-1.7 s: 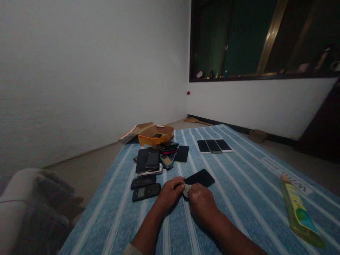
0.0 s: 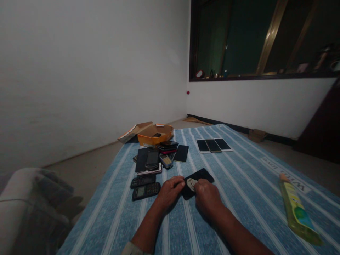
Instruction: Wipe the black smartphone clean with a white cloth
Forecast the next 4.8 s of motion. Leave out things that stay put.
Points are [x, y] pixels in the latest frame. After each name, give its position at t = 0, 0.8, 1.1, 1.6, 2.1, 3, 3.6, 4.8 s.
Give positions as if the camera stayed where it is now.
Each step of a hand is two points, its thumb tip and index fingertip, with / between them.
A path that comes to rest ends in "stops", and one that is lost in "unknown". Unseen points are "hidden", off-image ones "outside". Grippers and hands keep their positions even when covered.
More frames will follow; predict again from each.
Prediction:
small white cloth: [192, 184] [191, 184] [199, 178] [187, 191] [200, 176] [200, 177] [189, 188] [194, 182]
right hand: [201, 190]/[195, 191] [197, 189]/[194, 191] [206, 183]/[202, 185] [194, 197]/[188, 198] [208, 183]/[204, 184] [208, 183]/[204, 185] [196, 194]/[191, 195] [200, 187]/[196, 189]

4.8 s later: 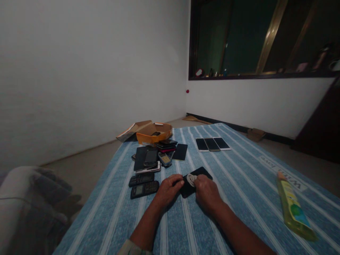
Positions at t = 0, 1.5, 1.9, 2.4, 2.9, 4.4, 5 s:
small white cloth: [192, 180] [189, 172] [187, 176] [187, 174] [194, 170] hidden hidden
left hand: [183, 182]/[187, 184] [183, 178]/[185, 175] [183, 178]/[186, 176] [184, 178]/[186, 174] [183, 179]/[184, 174] [183, 177]/[184, 173] [182, 174]/[182, 173]
right hand: [198, 185]/[194, 187] [196, 175]/[192, 177] [192, 179]/[189, 182] [192, 176]/[189, 178] [201, 173]/[197, 174] [182, 189]/[174, 184] [181, 185]/[175, 182]

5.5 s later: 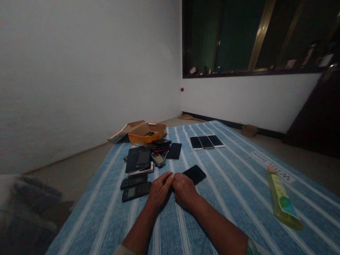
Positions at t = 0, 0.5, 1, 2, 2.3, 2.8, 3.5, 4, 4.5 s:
small white cloth: hidden hidden [172, 192] [181, 191] [187, 185] [175, 197] [190, 183] [186, 186] [188, 183]
left hand: [174, 175]/[176, 175] [172, 175]/[174, 175] [173, 176]/[175, 179] [173, 177]/[174, 184] stops
right hand: [175, 186]/[169, 183] [175, 187]/[168, 184] [178, 197]/[173, 197] [190, 196]/[185, 198] [195, 189]/[190, 192] [184, 201]/[177, 201] [198, 186]/[193, 188] [194, 191]/[190, 193] [196, 188]/[191, 190]

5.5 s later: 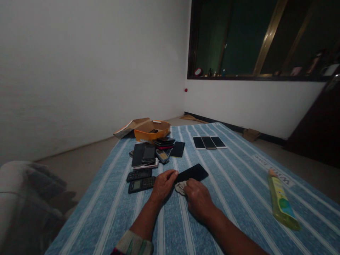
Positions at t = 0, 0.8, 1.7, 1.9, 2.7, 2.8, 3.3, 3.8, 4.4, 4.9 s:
small white cloth: [181, 187] [188, 181] [194, 177] [182, 186] [185, 182] [179, 187] [190, 177] [178, 188] [194, 174] [195, 175]
right hand: [189, 193]/[184, 192] [196, 187]/[192, 189] [201, 181]/[196, 183] [189, 191]/[185, 192] [193, 187]/[187, 188] [187, 191]/[181, 191] [198, 181]/[191, 179] [185, 192]/[179, 192] [202, 179]/[195, 179] [203, 181]/[196, 180]

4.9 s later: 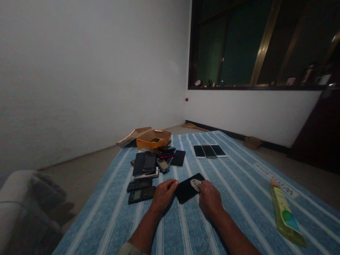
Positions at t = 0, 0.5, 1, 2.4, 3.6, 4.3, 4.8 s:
small white cloth: [196, 185] [182, 195] [174, 206] hidden hidden hidden [183, 181]
left hand: [178, 182]/[179, 189] [179, 181]/[179, 189] [179, 182]/[179, 188] [176, 181]/[178, 190] [173, 179]/[177, 183] [175, 180]/[177, 186] [177, 183]/[179, 185]
right hand: [204, 191]/[197, 190] [190, 203]/[185, 203] [181, 214]/[176, 212] [174, 197]/[167, 188] [175, 193]/[171, 191] [176, 195]/[171, 193] [190, 184]/[185, 185]

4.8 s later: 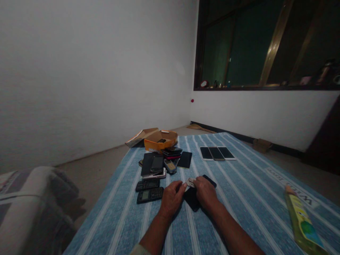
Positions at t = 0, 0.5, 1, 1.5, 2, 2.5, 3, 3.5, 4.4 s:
small white cloth: [191, 183] [189, 186] [200, 179] [185, 191] [200, 182] [203, 181] [201, 182] [206, 183] [205, 184]
left hand: [185, 184]/[186, 186] [193, 207]/[189, 181] [187, 206]/[186, 180] [185, 210]/[185, 183] stops
right hand: [197, 186]/[192, 187] [194, 188]/[189, 190] [208, 184]/[201, 184] [190, 194]/[186, 194] [208, 187]/[201, 186] [211, 188]/[206, 188] [209, 188]/[203, 186] [213, 191]/[209, 191] [212, 193]/[208, 193]

